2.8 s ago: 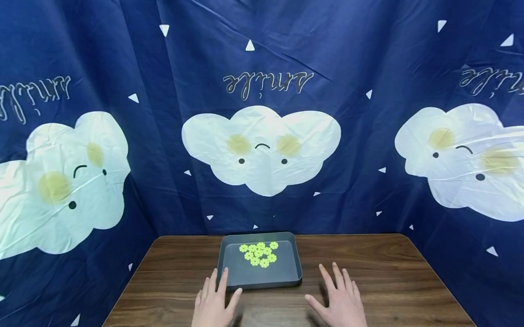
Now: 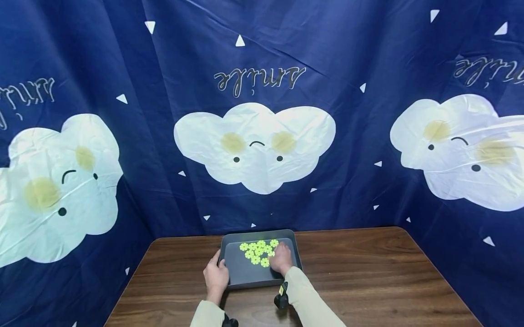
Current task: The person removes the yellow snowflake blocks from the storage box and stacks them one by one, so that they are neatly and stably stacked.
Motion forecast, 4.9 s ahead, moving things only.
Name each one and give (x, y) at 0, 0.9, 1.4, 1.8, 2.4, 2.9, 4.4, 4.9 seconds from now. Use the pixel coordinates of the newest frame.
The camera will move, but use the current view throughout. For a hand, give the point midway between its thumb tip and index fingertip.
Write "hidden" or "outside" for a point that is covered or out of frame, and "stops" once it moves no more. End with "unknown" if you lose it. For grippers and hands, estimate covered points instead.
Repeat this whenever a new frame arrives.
yellow snowflake block: (272, 253) (275, 248) (311, 233) (333, 247) (333, 264) stops
right hand: (265, 256) (269, 251) (306, 235) (327, 247) (328, 266) (327, 266) (325, 265) (292, 241)

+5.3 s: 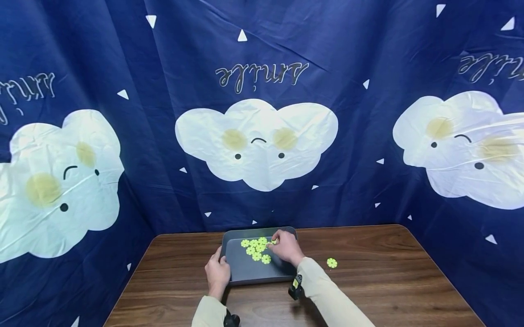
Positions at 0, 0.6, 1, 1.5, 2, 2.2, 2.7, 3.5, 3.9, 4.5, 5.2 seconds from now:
yellow snowflake block: (266, 259) (266, 257) (267, 257) (267, 257) (268, 258) (269, 258) (283, 243) (332, 247) (332, 259) stops
right hand: (264, 246) (258, 260) (258, 260) (259, 260) (261, 256) (261, 256) (278, 241) (328, 246) (329, 258) (331, 262) (331, 263)

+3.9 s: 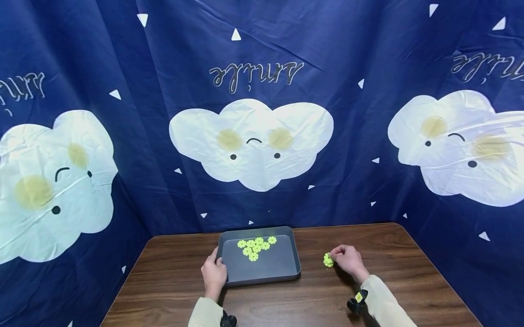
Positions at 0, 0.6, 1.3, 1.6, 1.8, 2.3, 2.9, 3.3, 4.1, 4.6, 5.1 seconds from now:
right hand: (326, 257) (327, 261) (327, 262) (326, 262) (326, 262) (326, 262) (323, 257) (298, 240) (249, 256) (247, 260) (248, 260)

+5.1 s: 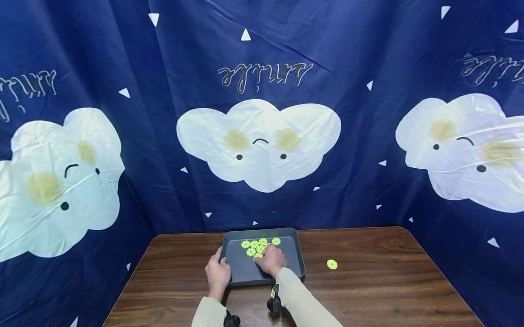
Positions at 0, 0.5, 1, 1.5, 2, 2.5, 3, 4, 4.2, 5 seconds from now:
yellow snowflake block: (258, 257) (259, 257) (266, 250) (306, 236) (330, 248) (333, 261) stops
right hand: (252, 261) (254, 258) (261, 250) (301, 235) (327, 246) (331, 260) (331, 262) (331, 263) (331, 263) (328, 258)

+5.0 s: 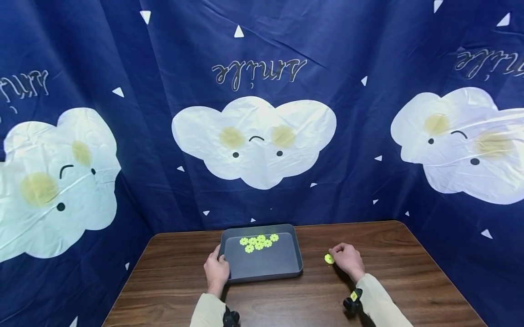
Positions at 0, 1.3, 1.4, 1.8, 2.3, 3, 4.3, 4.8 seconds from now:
yellow snowflake block: (274, 237) (274, 237) (275, 237) (274, 237) (273, 237) (274, 238) (274, 232) (306, 220)
right hand: (326, 253) (268, 239) (268, 239) (269, 242) (268, 239) (268, 241) (269, 233) (304, 222)

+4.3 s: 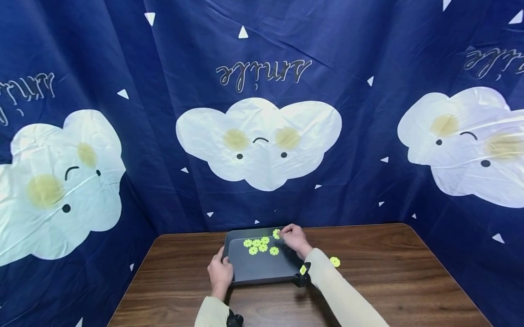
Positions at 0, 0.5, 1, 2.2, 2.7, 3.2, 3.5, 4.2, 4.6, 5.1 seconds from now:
yellow snowflake block: (278, 233) (310, 222) (332, 236) (335, 259) stops
right hand: (273, 235) (308, 224) (330, 236) (333, 260) (333, 261) (333, 262) (333, 262) (333, 261) (325, 250) (283, 234)

